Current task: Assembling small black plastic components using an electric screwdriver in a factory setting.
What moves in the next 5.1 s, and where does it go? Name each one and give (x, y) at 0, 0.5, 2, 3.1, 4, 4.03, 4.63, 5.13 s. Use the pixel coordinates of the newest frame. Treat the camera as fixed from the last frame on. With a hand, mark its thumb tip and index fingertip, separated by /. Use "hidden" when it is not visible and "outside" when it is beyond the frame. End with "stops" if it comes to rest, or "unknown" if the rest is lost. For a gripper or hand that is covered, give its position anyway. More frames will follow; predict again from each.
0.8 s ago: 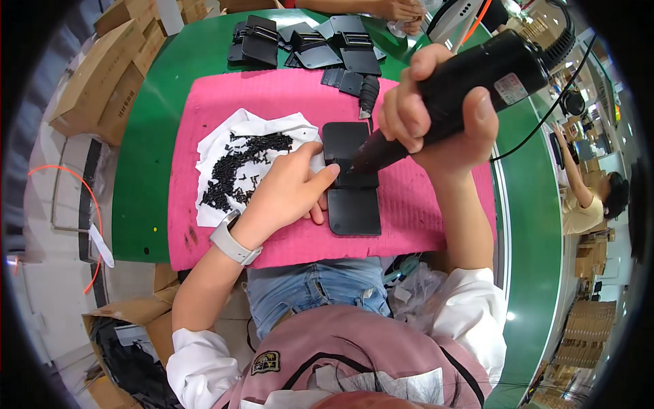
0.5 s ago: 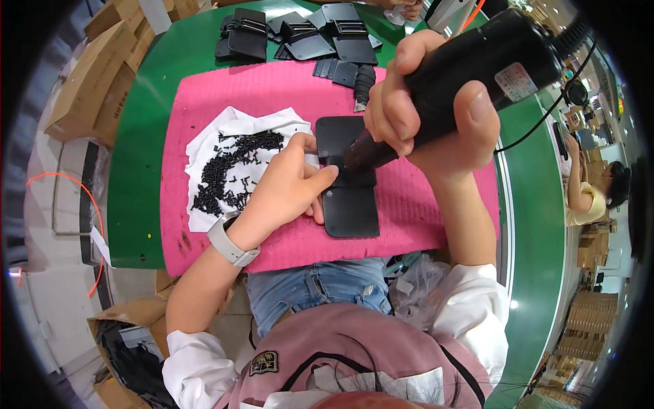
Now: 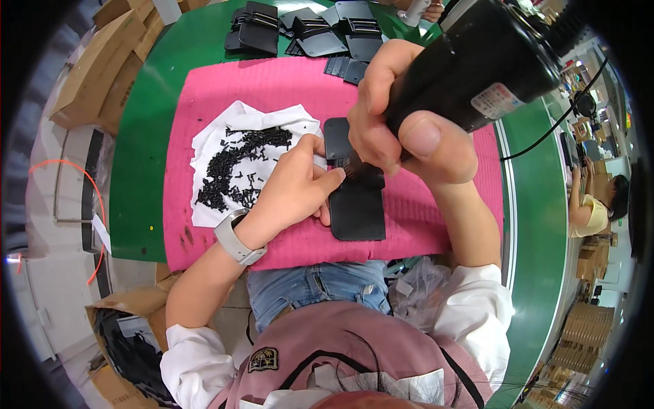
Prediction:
black electric screwdriver: (465, 82) (483, 118) (499, 152) (515, 136) (500, 110) (500, 109) (520, 146) (448, 115)
black plastic hinged stand: (355, 179) (358, 178) (362, 178) (359, 177) (355, 178) (355, 178) (351, 178) (113, 337)
small black screw: hidden hidden (365, 173) (409, 170) hidden hidden hidden hidden
left hand: (341, 174)/(328, 162) (334, 167)/(316, 159) (355, 175)/(362, 168) (356, 192)/(353, 145) unknown
right hand: (409, 126)/(374, 89) (472, 159)/(420, 98) (577, 165)/(541, 113) (552, 144)/(495, 95) (464, 115)/(431, 96) (466, 114)/(433, 97) (592, 150)/(574, 125) (533, 73)/(499, 53)

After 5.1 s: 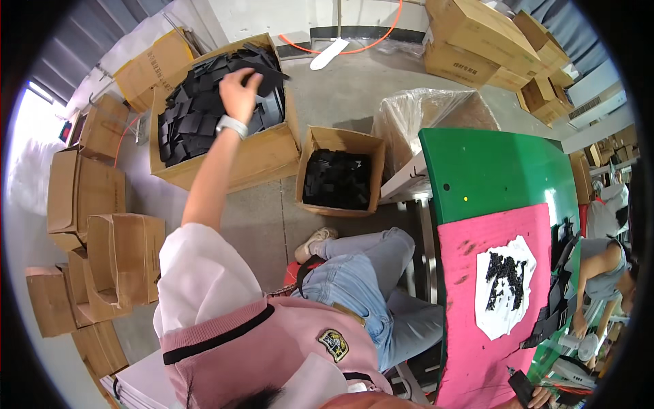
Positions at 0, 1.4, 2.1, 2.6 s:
black plastic hinged stand: (563, 243) (558, 228) (572, 239) (513, 335)
small black plastic cover plate: hidden (531, 311) (531, 312) (544, 343)
left hand: (258, 75)/(250, 71) (570, 220)/(562, 200) (578, 215)/(574, 211) (531, 329)/(529, 321)
right hand: outside/(555, 400) (531, 323)/(547, 318) (529, 321)/(544, 319) (540, 358)/(553, 349)

